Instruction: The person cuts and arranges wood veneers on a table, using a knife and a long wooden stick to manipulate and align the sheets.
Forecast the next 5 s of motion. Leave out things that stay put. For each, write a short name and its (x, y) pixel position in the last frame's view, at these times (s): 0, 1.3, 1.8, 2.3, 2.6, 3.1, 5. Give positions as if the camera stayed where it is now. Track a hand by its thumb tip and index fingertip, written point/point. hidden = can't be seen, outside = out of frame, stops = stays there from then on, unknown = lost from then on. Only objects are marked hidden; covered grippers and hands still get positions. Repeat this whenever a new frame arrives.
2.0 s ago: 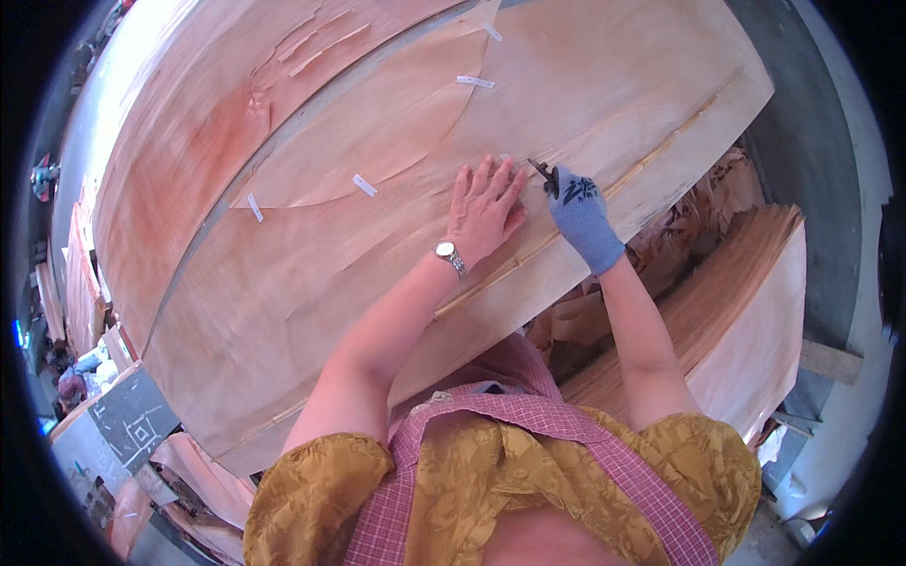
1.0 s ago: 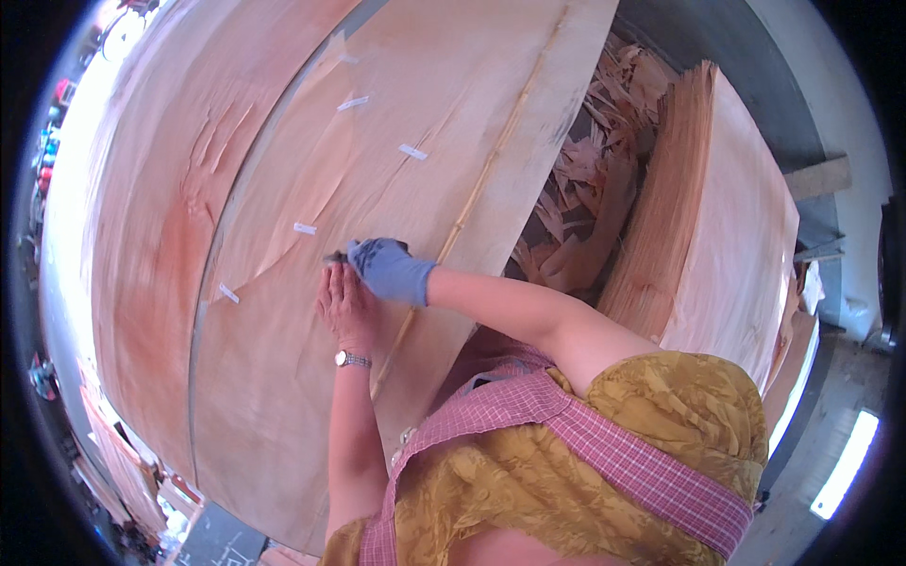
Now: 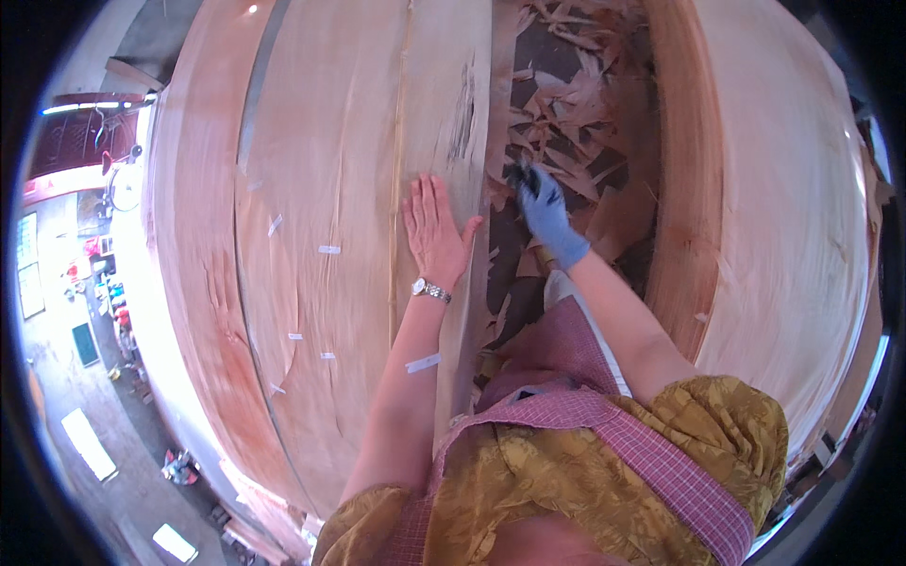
small dark knife: (525, 170) (493, 193) (490, 205) (538, 168) (555, 147) (490, 99) hidden
long bamboo stick: (396, 184) (396, 184) (396, 184) (396, 184) (396, 184) (396, 184) (397, 435)
white tape strip: (422, 364) (419, 259) (444, 210) (537, 100) (539, 92) (461, 97) (427, 476)
left hand: (473, 217)/(435, 177) (427, 71)/(400, 49) (444, 64)/(419, 39) (473, 136)/(451, 124) (475, 139)/(456, 136) (464, 138)/(454, 134) (405, 498)/(413, 492)
right hand: (517, 183)/(520, 167) (464, 211)/(459, 189) (475, 224)/(471, 199) (544, 182)/(544, 166) (549, 160)/(551, 151) (484, 118)/(483, 119) (464, 504)/(457, 496)

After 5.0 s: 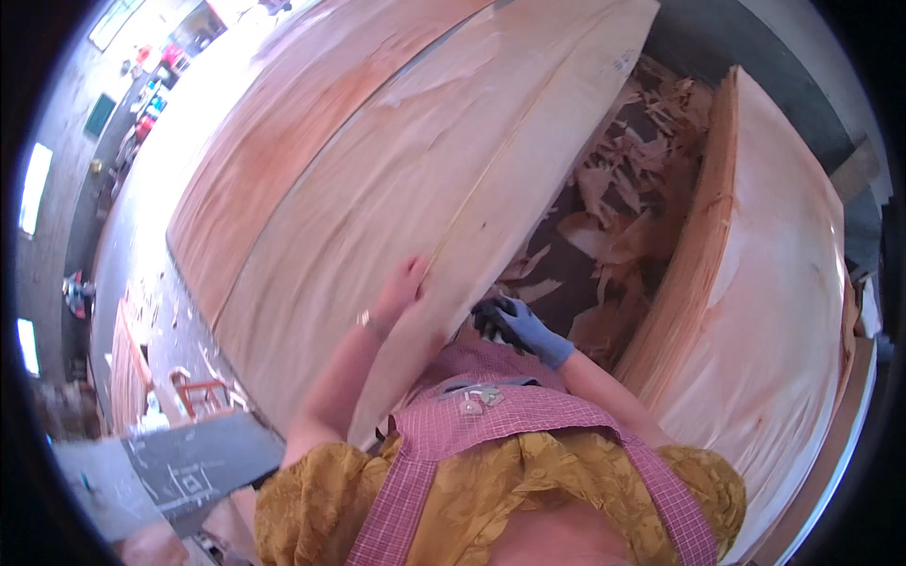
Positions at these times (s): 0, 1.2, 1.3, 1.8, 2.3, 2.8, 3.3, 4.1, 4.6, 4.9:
small dark knife: hidden hidden hidden hidden hidden hidden hidden (420, 548) outside outside
long bamboo stick: (474, 188) (239, 389) (228, 399) (194, 385) (222, 373) (273, 444) (269, 455) hidden hidden hidden
large taped wood veneer sheet: (425, 191) (425, 191) (425, 191) (312, 307) (268, 340) (250, 331) (292, 318) (425, 440) (621, 556) (719, 519)
left hand: (426, 260)/(432, 269) (225, 336)/(211, 323) (214, 338)/(199, 324) (236, 329)/(228, 310) (233, 347)/(238, 338) (186, 345)/(191, 335) (217, 332)/(219, 330) (320, 438)/(324, 434) (496, 541)/(496, 540) (556, 523)/(558, 529)
right hand: (490, 308)/(479, 306) (311, 474)/(317, 462) (298, 477)/(301, 463) (278, 475)/(281, 462) (274, 471)/(282, 462) (282, 466)/(297, 467) (291, 450)/(310, 455) (407, 545)/(415, 536) outside outside

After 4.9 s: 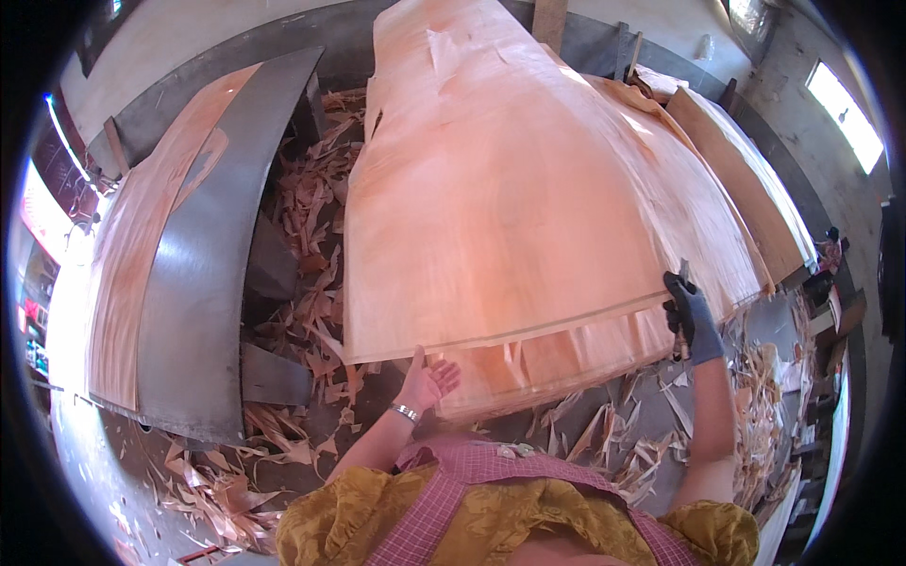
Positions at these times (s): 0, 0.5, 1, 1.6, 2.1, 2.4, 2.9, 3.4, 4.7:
small dark knife: (684, 272) (720, 250) (701, 303) (690, 306) hidden hidden hidden hidden hidden
large taped wood veneer sheet: (488, 177) (552, 167) (570, 189) (558, 200) (551, 258) (547, 267) (549, 277) (547, 282) (554, 296)
left hand: (422, 347)/(447, 362) (466, 319)/(477, 322) (461, 361)/(465, 355) (450, 376)/(446, 368) (435, 388)/(432, 392) (429, 394)/(425, 401) (426, 401)/(427, 404) (504, 394)/(508, 396) (570, 389)/(561, 386)
right hand: (672, 276)/(672, 288) (712, 252)/(708, 257) (694, 302)/(693, 309) (685, 305)/(683, 309) (684, 308)/(682, 310) (683, 319)/(681, 318) (680, 324)/(679, 327) (675, 330)/(676, 326) (674, 330)/(674, 327)

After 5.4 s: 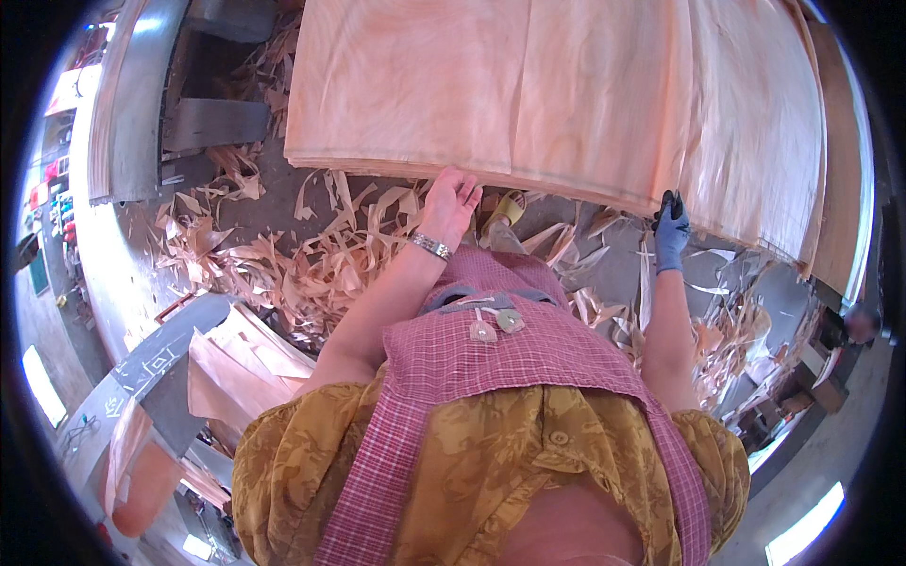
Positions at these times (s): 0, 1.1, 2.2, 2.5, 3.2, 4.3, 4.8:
large taped wood veneer sheet: (495, 57) (505, 69) (499, 70) (503, 71) (505, 76) outside outside
left hand: (456, 170)/(458, 167) (447, 149)/(445, 165) (453, 168)/(461, 167) (456, 171)/(461, 168) (473, 150)/(470, 165) (463, 152)/(462, 159) (460, 152)/(457, 160)
right hand: (667, 193)/(670, 192) (671, 195)/(665, 203) (669, 193)/(666, 203) (670, 193)/(666, 202) (669, 194)/(663, 201) (633, 241)/(634, 245) (645, 239)/(645, 244)

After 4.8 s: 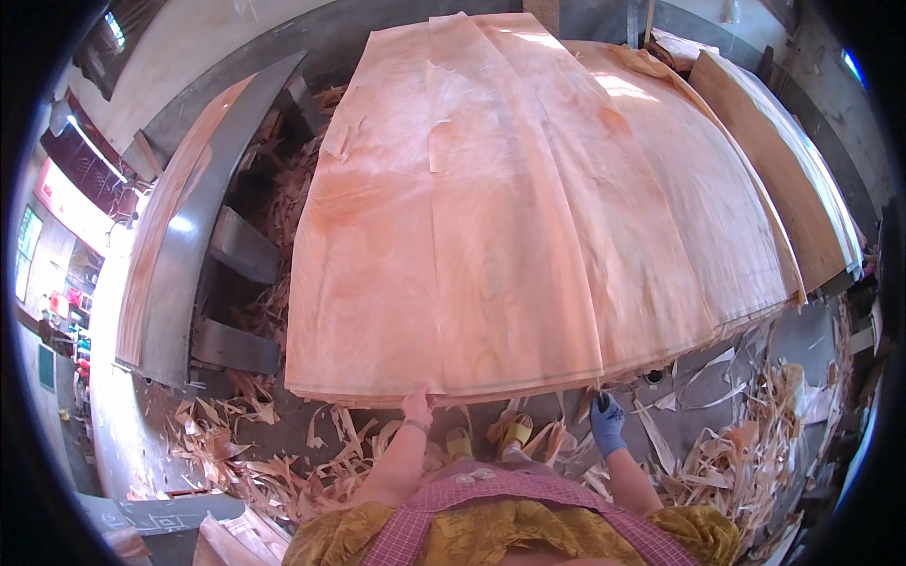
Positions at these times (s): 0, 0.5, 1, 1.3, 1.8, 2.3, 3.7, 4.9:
long bamboo stick: hidden hidden hidden (615, 386) hidden hidden (679, 366) (630, 178)
large taped wood veneer sheet: (432, 198) (442, 192) (466, 191) (474, 194) (480, 199) (509, 196) (552, 199) (533, 194)
right hand: (595, 398)/(599, 402) (585, 382)/(587, 387) (624, 382)/(621, 392) (613, 398)/(617, 404) (606, 381)/(605, 384) (659, 371)/(654, 379) (678, 373)/(682, 379) (658, 312)/(660, 319)

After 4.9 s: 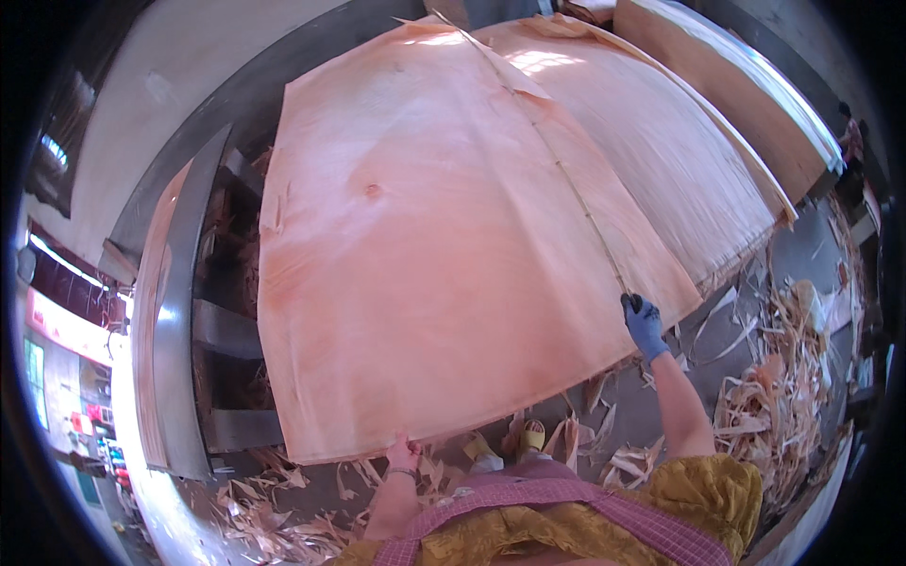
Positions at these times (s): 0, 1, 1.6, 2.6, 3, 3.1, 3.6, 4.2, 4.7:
long bamboo stick: (558, 164) (500, 102) (513, 93) (283, 219) (263, 205) (265, 206) (248, 228) (157, 380) (145, 409)
large taped wood veneer sheet: (446, 226) (419, 204) (412, 209) (372, 217) stops
left hand: (400, 430)/(404, 435) (406, 435)/(408, 439) (405, 437)/(408, 440) (403, 477)/(416, 475) (379, 486)/(391, 486) (375, 485)/(387, 485) (354, 502)/(364, 504) (249, 521)/(256, 520) (191, 504)/(197, 502)
right hand: (627, 300)/(632, 305) (574, 176)/(585, 186) (577, 169)/(587, 181) (341, 272)/(347, 277) (305, 256)/(312, 264) (304, 255)/(310, 265) (292, 288)/(299, 300) (204, 424)/(211, 431) (176, 454)/(182, 459)

